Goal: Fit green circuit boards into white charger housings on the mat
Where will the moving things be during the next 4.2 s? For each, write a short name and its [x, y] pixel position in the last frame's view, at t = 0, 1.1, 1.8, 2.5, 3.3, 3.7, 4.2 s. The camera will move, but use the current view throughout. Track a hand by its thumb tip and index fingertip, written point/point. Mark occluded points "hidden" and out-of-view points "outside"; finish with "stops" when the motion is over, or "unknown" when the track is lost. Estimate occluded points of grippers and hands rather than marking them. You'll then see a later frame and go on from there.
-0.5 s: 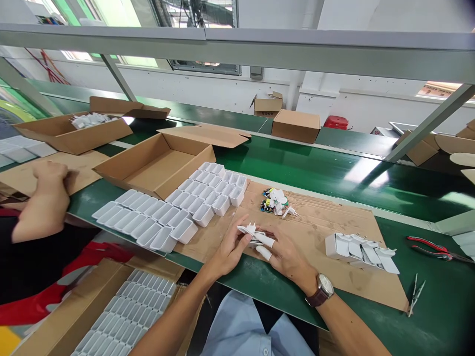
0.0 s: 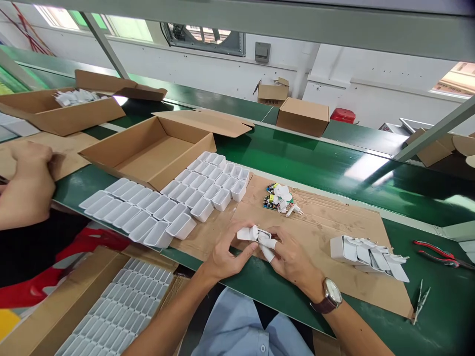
white charger housing with board and plug cap: [258, 237] [260, 237] [261, 236] [261, 233] [271, 238] [272, 231] [269, 228]
left hand: [252, 243]/[251, 224] [249, 243]/[253, 238] [249, 243]/[251, 233] [259, 251]/[249, 218] [269, 250]/[268, 228] [269, 254]/[266, 231] [255, 248]/[251, 239]
right hand: [267, 248]/[258, 241] [266, 248]/[264, 237] [269, 246]/[263, 235] [270, 237]/[267, 228] [279, 234]/[270, 228] [281, 234]/[279, 223] [277, 238]/[270, 231]

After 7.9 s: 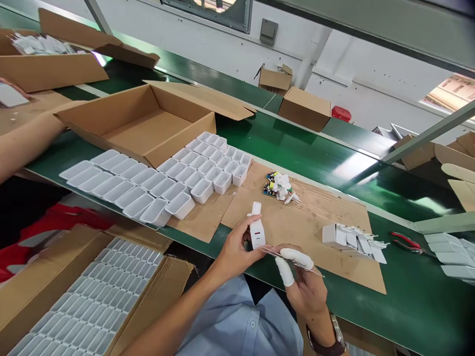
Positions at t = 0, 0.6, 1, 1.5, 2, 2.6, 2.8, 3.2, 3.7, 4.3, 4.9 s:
metal tweezers: [291, 260] [305, 258] [297, 269] [293, 267] [291, 266] [292, 264] [291, 262] [292, 261] [294, 260] [295, 258] [295, 264]
right hand: [283, 262]/[283, 254] [286, 251]/[284, 239] [275, 258]/[274, 246] [275, 257]/[272, 249] [277, 255]/[269, 245] [275, 254]/[271, 246] [275, 253]/[271, 246] [277, 254]/[269, 245] [275, 249]/[271, 242] [277, 251]/[267, 243] [277, 252]/[272, 246]

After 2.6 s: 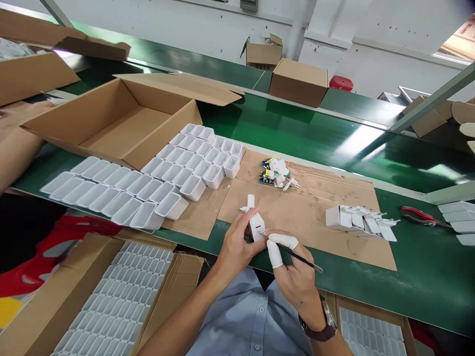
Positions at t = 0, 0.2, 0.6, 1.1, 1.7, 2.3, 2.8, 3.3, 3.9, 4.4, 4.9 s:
metal tweezers: [292, 253] [292, 252] [293, 251] [296, 250] [297, 248] [296, 253] [294, 254] [294, 259] [318, 268] [450, 297] [417, 252]
right hand: [274, 246]/[268, 239] [274, 244]/[268, 238] [276, 245]/[265, 238] [273, 240]/[268, 234] [276, 243]/[264, 235] [275, 244]/[268, 238] [277, 244]/[267, 238] [280, 250]/[270, 243] [296, 263]/[298, 252] [436, 278]/[428, 268] [442, 278]/[442, 272]

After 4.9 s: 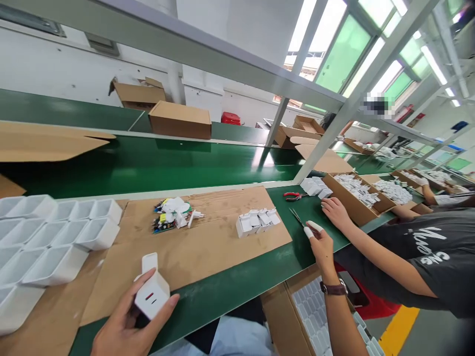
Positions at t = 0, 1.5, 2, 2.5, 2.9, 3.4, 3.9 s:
white charger housing with board and plug cap: [152, 294] [176, 297] [185, 299] [194, 302] [195, 299] [191, 298] [187, 300]
left hand: [168, 289]/[150, 269] [148, 312]/[155, 295] unknown
right hand: [306, 228]/[308, 223] [194, 308]/[175, 303] unknown

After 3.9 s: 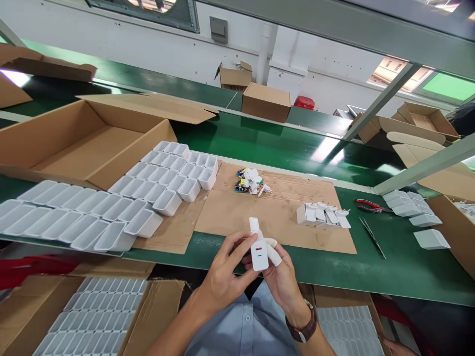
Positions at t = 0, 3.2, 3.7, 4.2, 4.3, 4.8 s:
right hand: [264, 247]/[258, 244] [248, 270]/[254, 253] [261, 259]/[265, 243] stops

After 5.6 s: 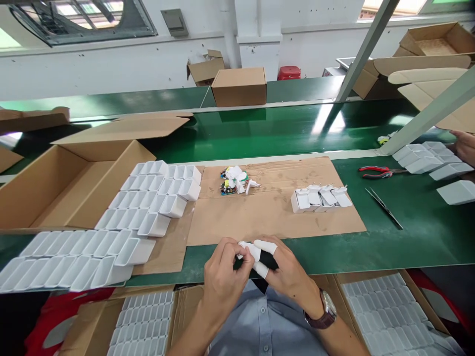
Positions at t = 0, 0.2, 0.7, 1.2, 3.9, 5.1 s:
white charger housing with board and plug cap: [250, 251] [249, 251] [249, 251] [286, 202] stops
empty white charger housing: [189, 190] [189, 190] [189, 190] [189, 190] [206, 225] [206, 231]
left hand: [243, 247]/[245, 256] [243, 249]/[247, 253] [256, 259]/[253, 253] [287, 208]/[287, 207] [212, 233]/[216, 228] [211, 238]/[209, 228]
right hand: [254, 261]/[251, 244] [255, 261]/[252, 244] [289, 255]/[282, 239] [348, 218]/[359, 199] [302, 226]/[299, 210] [225, 214]/[206, 207]

